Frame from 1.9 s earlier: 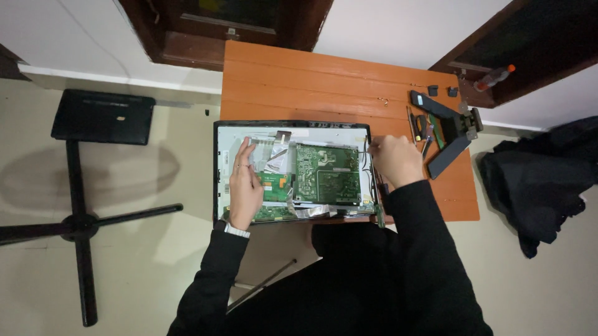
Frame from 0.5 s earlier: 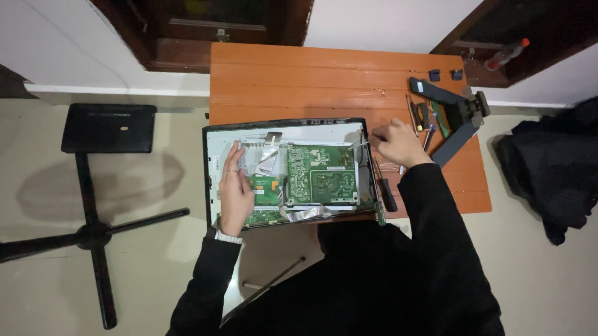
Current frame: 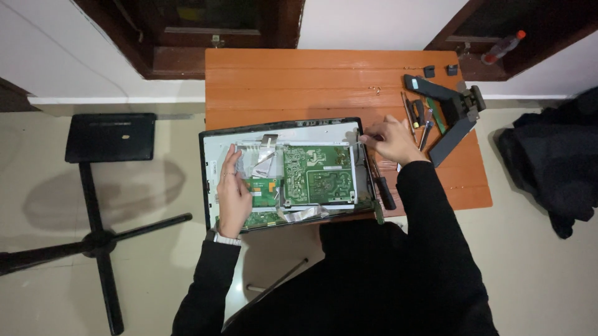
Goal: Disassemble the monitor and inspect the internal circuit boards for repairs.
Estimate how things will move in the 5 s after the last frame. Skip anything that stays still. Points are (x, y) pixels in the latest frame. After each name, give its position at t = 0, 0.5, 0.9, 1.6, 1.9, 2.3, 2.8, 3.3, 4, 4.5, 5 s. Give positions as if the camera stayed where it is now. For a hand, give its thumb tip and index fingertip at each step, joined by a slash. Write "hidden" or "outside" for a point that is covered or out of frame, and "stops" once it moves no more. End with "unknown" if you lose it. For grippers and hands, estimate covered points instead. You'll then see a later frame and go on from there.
large green circuit board: (318, 175) (318, 175) (318, 175) (318, 175) (318, 175) (318, 175) (318, 175) (318, 175) (318, 175) (306, 173) (303, 171)
purple-handled screwdriver: (364, 139) (366, 138) (366, 141) (367, 137) (356, 154) (355, 148) (354, 150) (351, 149) (340, 158) stops
left hand: (239, 179)/(241, 150) (239, 182)/(242, 152) (240, 181)/(242, 151) (240, 178)/(240, 148) (239, 178)/(239, 148) (238, 177)/(239, 148) (316, 144)/(316, 143) (332, 147)/(328, 139) (278, 175)/(263, 162) (281, 168)/(267, 158) (278, 166)/(262, 160)
right hand: (362, 139)/(365, 143) (363, 139)/(370, 145) (363, 140)/(370, 148) (368, 139)/(376, 146) (351, 162)/(352, 152) (348, 158)/(354, 154) (345, 156)/(354, 151) (343, 155)/(352, 152) (339, 165)/(342, 166) stops

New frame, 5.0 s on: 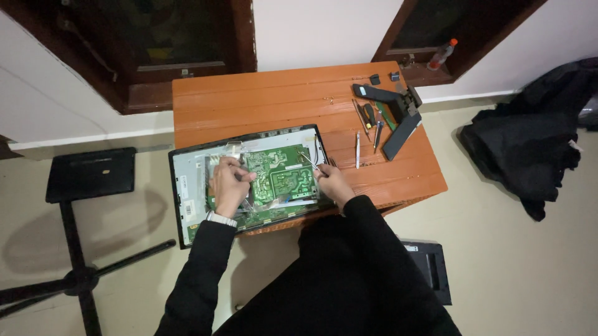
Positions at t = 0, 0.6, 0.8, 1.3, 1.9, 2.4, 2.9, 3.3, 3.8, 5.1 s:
large green circuit board: (279, 175) (279, 172) (280, 169) (269, 167) (270, 167) (273, 166) stops
purple-handled screwdriver: (313, 166) (314, 165) (326, 150) (320, 149) (302, 146) (301, 165) (325, 144) (321, 141) (317, 145) (307, 134)
metal mounting tray with small green board: (262, 178) (261, 177) (259, 176) (250, 175) (250, 174) (252, 172) stops
left hand: (256, 173)/(241, 169) (253, 172)/(245, 167) (252, 173)/(245, 165) (240, 176)/(232, 168) (239, 177)/(230, 169) (243, 177)/(233, 169) (247, 176)/(238, 167) (248, 175)/(239, 166) stops
right hand: (315, 172)/(316, 171) (314, 168)/(316, 170) (323, 157)/(327, 158) (310, 151)/(308, 148) (302, 151)/(300, 140) (302, 151)/(302, 150) (309, 142)/(314, 139) (306, 137)/(309, 132) (306, 136)/(302, 130) (299, 141)/(301, 129)

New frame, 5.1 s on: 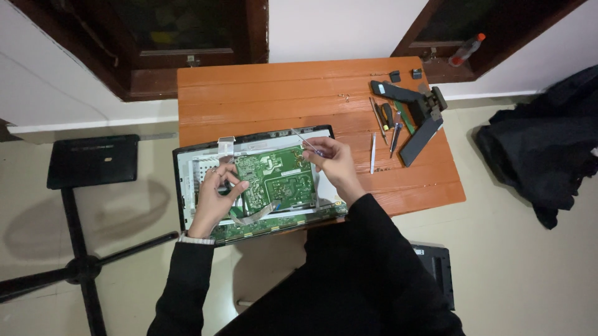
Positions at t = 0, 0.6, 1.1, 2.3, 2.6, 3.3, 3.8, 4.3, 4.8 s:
large green circuit board: (276, 181) (275, 178) (274, 178) (279, 181) (280, 181) (282, 178) stops
purple-handled screwdriver: (311, 147) (309, 141) (311, 142) (314, 149) (313, 149) (309, 140) (316, 139) stops
left hand: (248, 184)/(239, 175) (248, 183)/(239, 172) (249, 183)/(240, 172) (242, 187)/(243, 170) (250, 204)/(241, 169) (255, 225)/(237, 169) (259, 221)/(239, 169) stops
right hand: (301, 156)/(305, 142) (299, 154)/(302, 140) (301, 154)/(302, 142) (304, 156)/(306, 149) (303, 154)/(305, 147) (297, 152)/(301, 146) (310, 147)/(307, 149) stops

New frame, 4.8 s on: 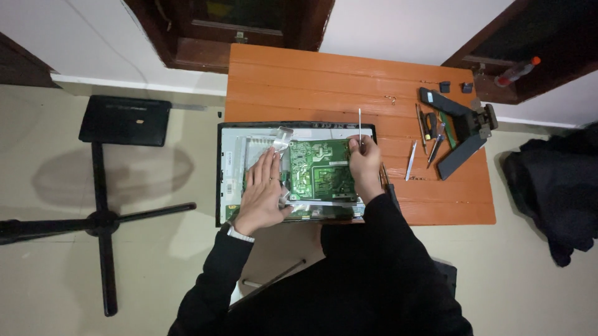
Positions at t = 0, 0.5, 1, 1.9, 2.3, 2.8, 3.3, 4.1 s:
purple-handled screwdriver: (360, 133) (360, 134) (360, 135) (367, 142) (386, 136) (428, 146) (328, 173) (319, 172)
left hand: (293, 209)/(279, 153) (290, 212)/(276, 158) (288, 213)/(274, 159) (293, 210)/(278, 156) (292, 210)/(280, 157) (294, 211)/(281, 159) (274, 205)/(285, 178) (272, 200)/(282, 180)
right hand: (355, 141)/(350, 141) (352, 141)/(348, 140) (352, 142)/(348, 143) (353, 152)/(353, 144) (371, 146)/(373, 140) (413, 152)/(417, 141) (315, 175)/(316, 166) (313, 173)/(309, 170)

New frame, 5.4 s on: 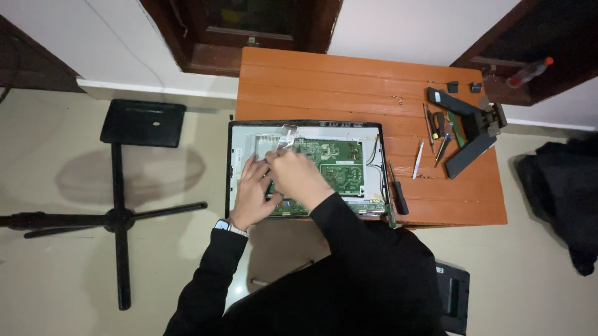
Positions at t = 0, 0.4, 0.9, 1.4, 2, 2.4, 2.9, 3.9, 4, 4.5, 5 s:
purple-handled screwdriver: (277, 163) (273, 166) hidden hidden hidden (372, 173) (370, 174) hidden hidden (370, 168) (370, 166)
left hand: (279, 191)/(282, 175) (283, 190)/(285, 174) (280, 193)/(291, 171) (282, 191)/(293, 171) (280, 189)/(291, 169) (279, 174)/(289, 157) (296, 153)/(288, 153) (296, 151)/(293, 152) (296, 152)/(293, 151) (294, 151)/(291, 152) (289, 157)/(293, 152)
right hand: (275, 175)/(279, 172) (276, 184)/(269, 169) (329, 134)/(332, 124) (360, 177)/(371, 191) (362, 179)/(372, 194) (361, 181)/(369, 179) (358, 180)/(366, 183) (358, 168)/(364, 179) (357, 166)/(364, 174) (351, 169)/(361, 176) (353, 168)/(362, 176)

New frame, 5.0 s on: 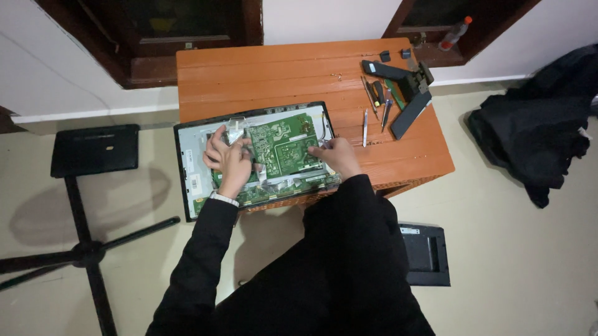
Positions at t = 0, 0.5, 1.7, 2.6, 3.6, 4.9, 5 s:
large green circuit board: (285, 146) (285, 147) (282, 147) (284, 148) (282, 143) (310, 139) (313, 138)
purple-handled screwdriver: (326, 146) (327, 145) (325, 146) (323, 149) (326, 139) (355, 138) (358, 137)
left hand: (248, 152)/(251, 146) (248, 155)/(252, 143) (248, 161)/(250, 169) (246, 163)/(246, 164) (247, 163)/(251, 170) stops
right hand: (310, 151)/(321, 157) (308, 150)/(321, 151) (313, 147)/(320, 155) (315, 150)/(321, 155) (317, 138)/(319, 141) (344, 136)/(347, 139) (347, 136)/(349, 139)

